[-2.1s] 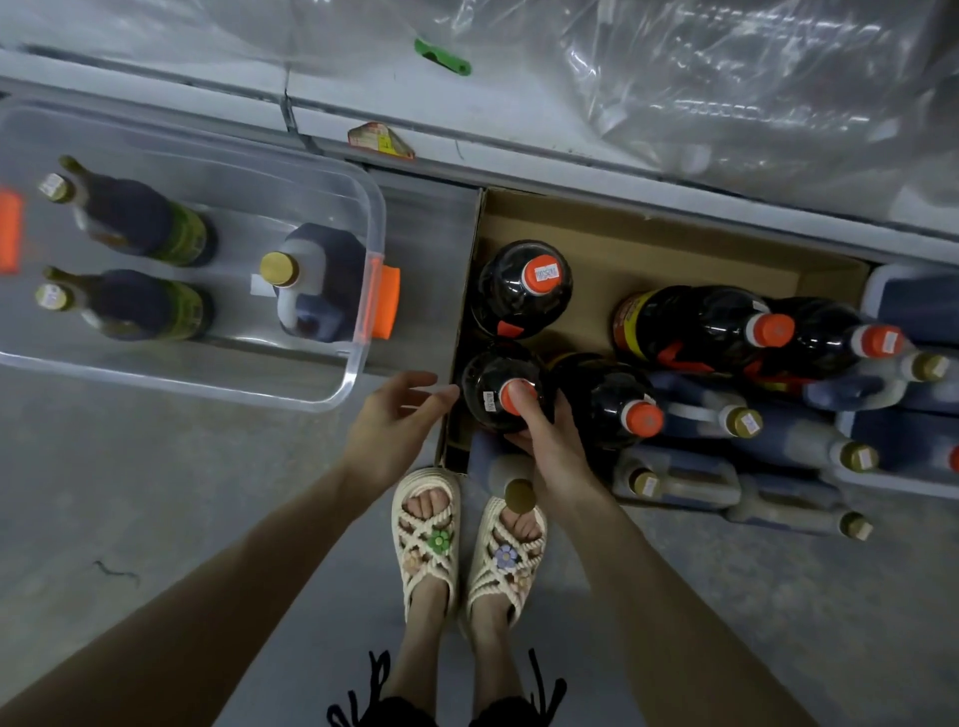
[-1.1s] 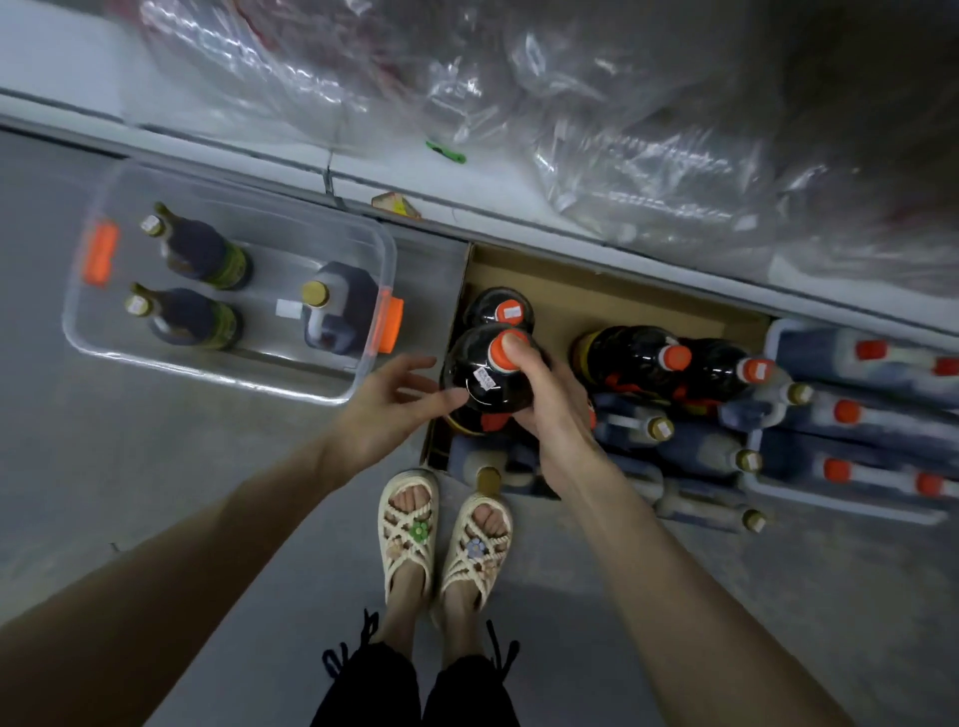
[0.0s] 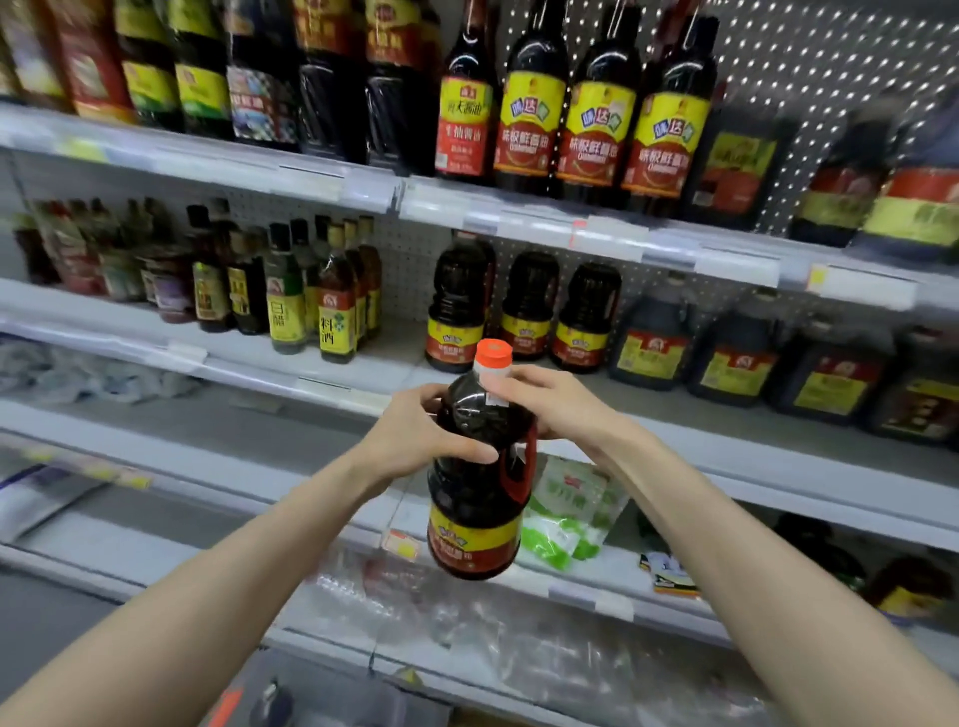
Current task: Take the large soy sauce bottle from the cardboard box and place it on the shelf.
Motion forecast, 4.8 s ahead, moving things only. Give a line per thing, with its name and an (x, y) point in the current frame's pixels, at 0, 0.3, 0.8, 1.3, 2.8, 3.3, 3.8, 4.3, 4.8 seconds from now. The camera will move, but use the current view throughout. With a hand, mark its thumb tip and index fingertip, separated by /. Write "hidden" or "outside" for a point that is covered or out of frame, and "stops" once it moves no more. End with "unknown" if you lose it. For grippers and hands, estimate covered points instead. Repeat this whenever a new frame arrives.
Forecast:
large soy sauce bottle with red cap: (482, 468) (412, 402) (392, 341) (475, 328) (517, 330) (522, 321) (526, 315) stops
left hand: (492, 460)/(475, 399) (427, 389)/(417, 344) (412, 332)/(404, 291) (491, 323)/(484, 292) (502, 343)/(494, 323) (512, 335)/(493, 313) (517, 329)/(500, 308) (512, 352)/(499, 335) (512, 361)/(494, 343)
right hand: (475, 377)/(478, 383) (415, 305)/(420, 317) (409, 259)/(414, 265) (491, 265)/(493, 265) (529, 338)/(547, 338) (538, 332)/(552, 328) (543, 324)/(551, 323) (529, 347)/(546, 341) (535, 347)/(544, 347)

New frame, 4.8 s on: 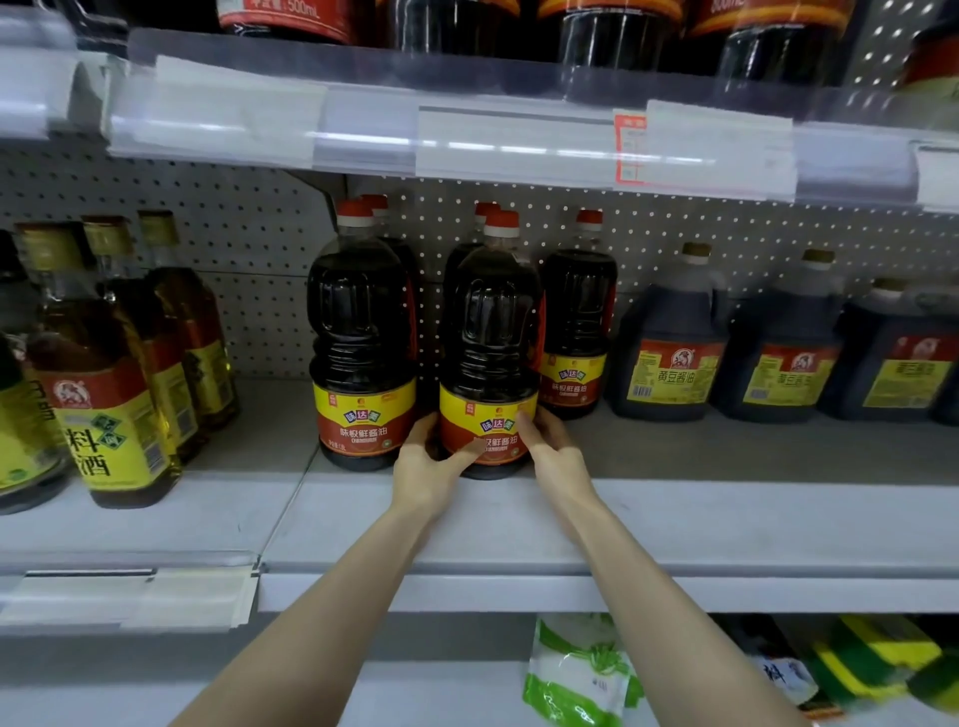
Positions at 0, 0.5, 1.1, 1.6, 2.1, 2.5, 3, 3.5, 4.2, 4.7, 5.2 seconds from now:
left hand: (481, 439)/(442, 409) (481, 437)/(441, 408) (479, 437)/(443, 408) (479, 433)/(446, 404) (482, 431)/(447, 401) (480, 435)/(449, 406) (479, 434)/(444, 401) (477, 435)/(443, 404) outside/(461, 688) outside outside
right hand: (517, 408)/(526, 400) (517, 412)/(523, 407) (515, 415)/(523, 406) (511, 423)/(523, 405) (510, 420)/(524, 399) (516, 418)/(530, 402) (517, 420)/(531, 404) (512, 424)/(530, 408) (612, 724)/(618, 667) outside outside

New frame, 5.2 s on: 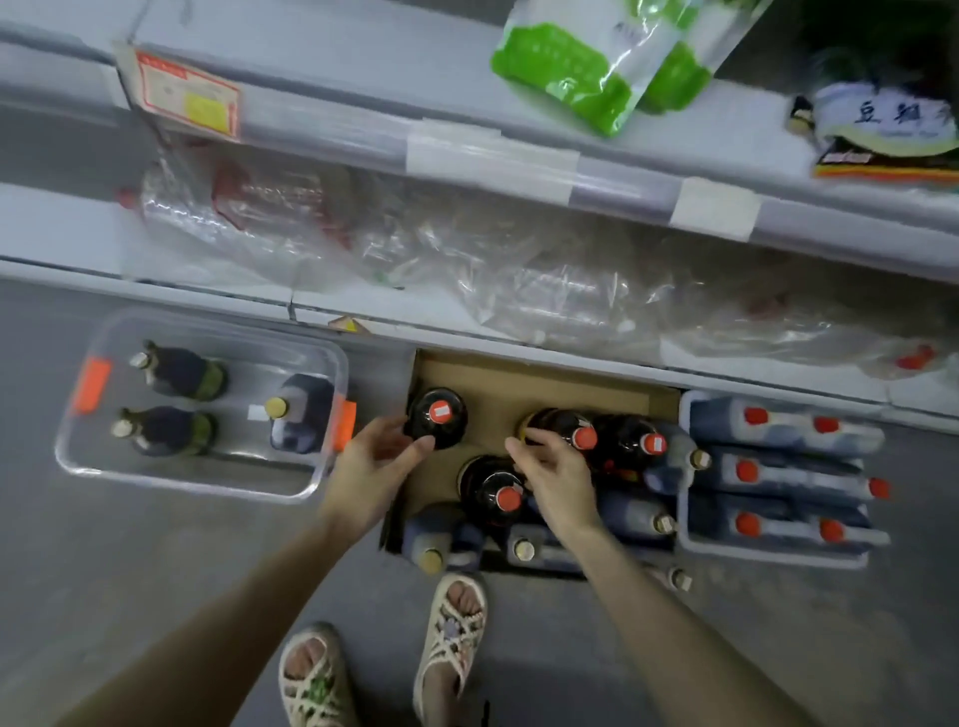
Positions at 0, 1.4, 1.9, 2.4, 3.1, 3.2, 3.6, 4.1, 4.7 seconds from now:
large soy sauce bottle with red cap: (491, 489) (491, 474) (503, 471) (688, 428) hidden hidden hidden hidden hidden
left hand: (427, 441)/(411, 417) (443, 478)/(433, 471) (455, 478)/(444, 463) (656, 509)/(617, 329) unknown
right hand: (505, 438)/(514, 427) (494, 459)/(511, 463) (514, 437)/(530, 433) (799, 266)/(693, 268) unknown

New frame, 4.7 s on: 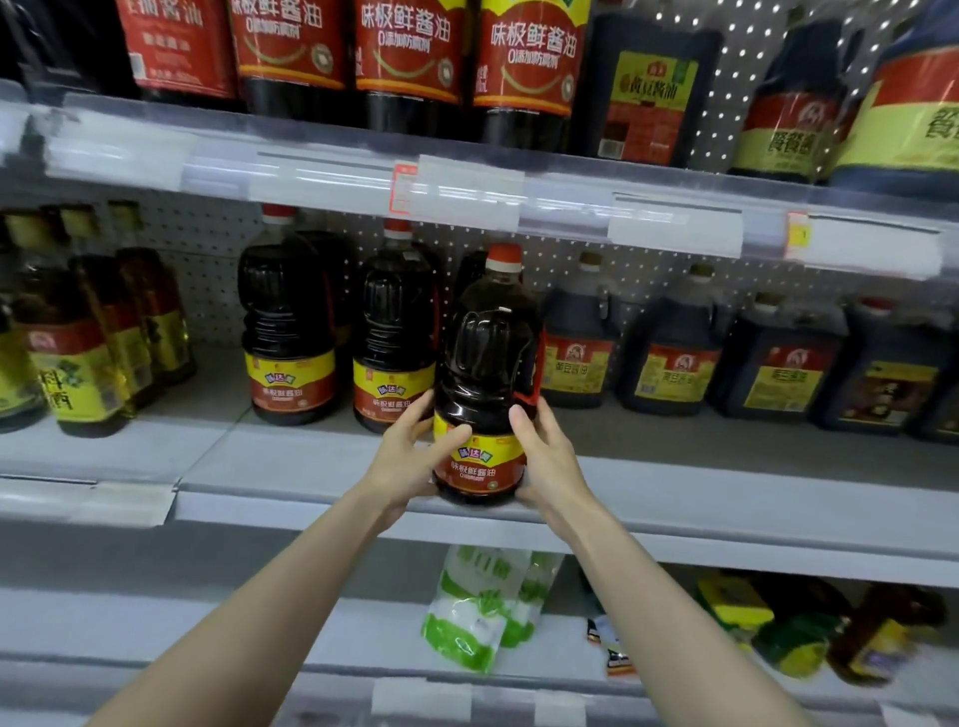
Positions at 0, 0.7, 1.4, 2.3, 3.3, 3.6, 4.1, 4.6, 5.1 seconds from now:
large soy sauce bottle with red cap: (489, 379) (490, 366) (492, 345) (491, 338) (492, 335) (492, 334) (493, 332) (500, 360) (500, 360)
left hand: (469, 424)/(438, 380) (472, 417)/(456, 390) (479, 391)/(456, 371) (478, 398)/(457, 375) (475, 406)/(449, 382) (474, 405)/(447, 381) (478, 404)/(456, 387) (502, 574)/(479, 535) outside
right hand: (507, 402)/(524, 384) (511, 402)/(523, 384) (511, 376)/(525, 373) (510, 386)/(520, 380) (511, 392)/(516, 388) (512, 391)/(517, 388) (517, 388)/(529, 381) (556, 533)/(555, 518) outside

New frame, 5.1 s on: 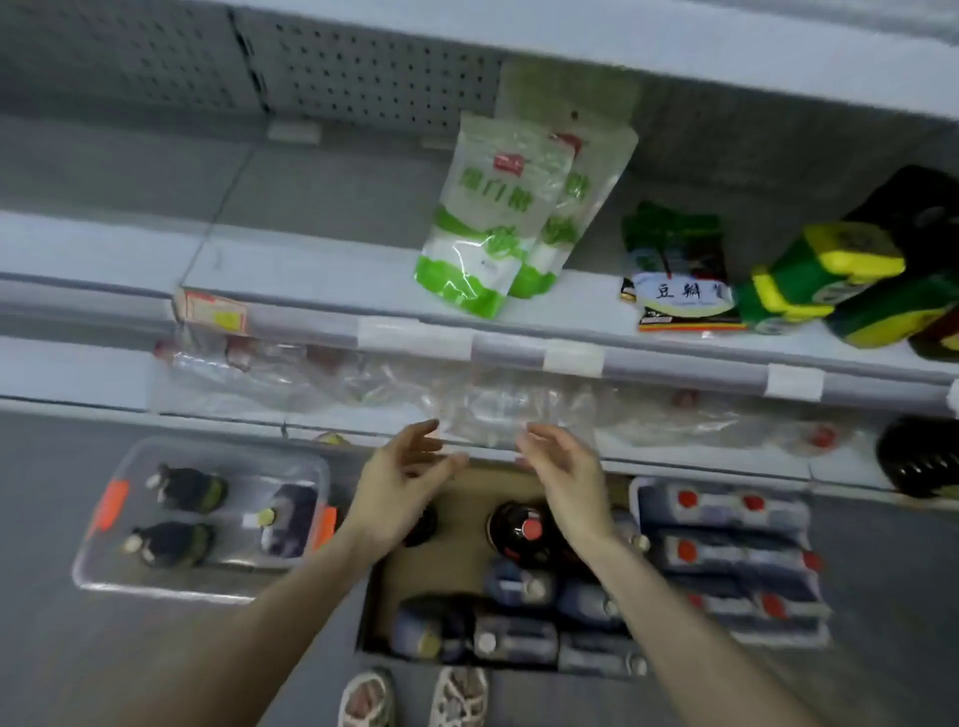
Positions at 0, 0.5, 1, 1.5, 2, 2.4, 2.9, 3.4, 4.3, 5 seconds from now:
large soy sauce bottle with red cap: (518, 531) (518, 531) (514, 530) (517, 523) (510, 518) (498, 506) (469, 495) (212, 307) hidden hidden
left hand: (462, 455)/(443, 417) (446, 565)/(437, 546) (475, 558)/(463, 543) (483, 535)/(469, 523) (470, 535)/(456, 523) (475, 530)/(455, 507) (457, 532)/(462, 448) unknown
right hand: (515, 439)/(518, 429) (509, 548)/(514, 550) (520, 521)/(533, 537) (521, 511)/(545, 521) (505, 501)/(536, 516) (497, 487)/(517, 480) (461, 474)/(483, 435) unknown

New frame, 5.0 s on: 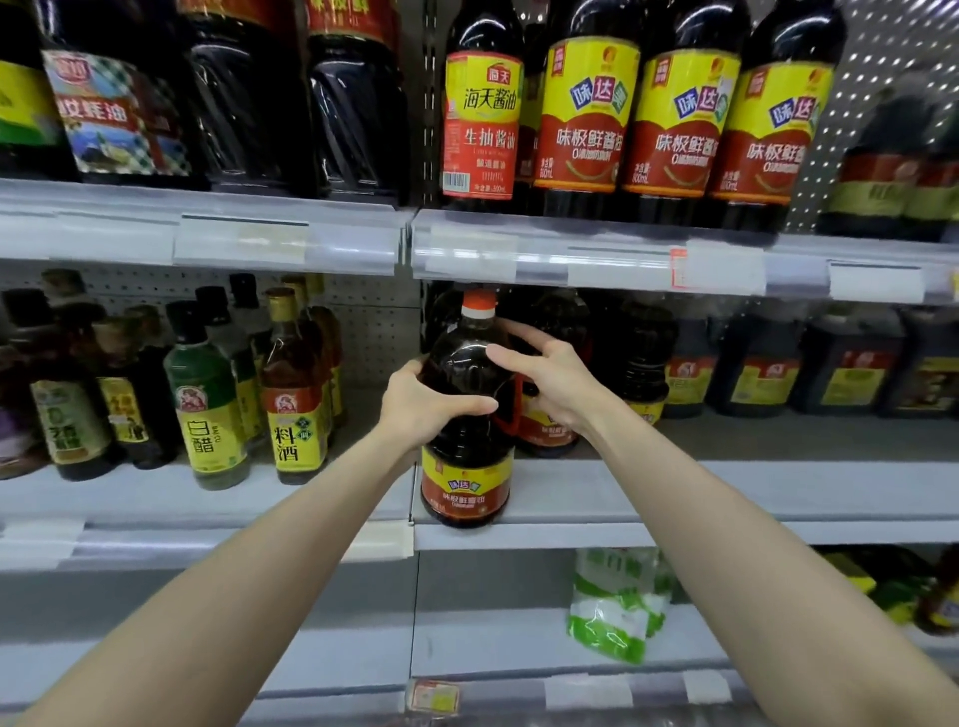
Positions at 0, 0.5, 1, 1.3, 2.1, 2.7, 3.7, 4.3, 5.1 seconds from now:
large soy sauce bottle with red cap: (470, 414) (474, 412) (472, 410) (472, 406) (473, 400) (472, 397) stops
left hand: (494, 400)/(450, 365) (483, 426)/(459, 385) (467, 454)/(437, 406) (479, 448)/(434, 405) (468, 471)/(452, 429) (462, 485)/(440, 444) stops
right hand: (484, 353)/(490, 321) (497, 360)/(508, 337) (501, 419)/(502, 398) (504, 413)/(507, 397) (497, 434)/(498, 413) (491, 460)/(495, 438) (490, 454)/(494, 435) stops

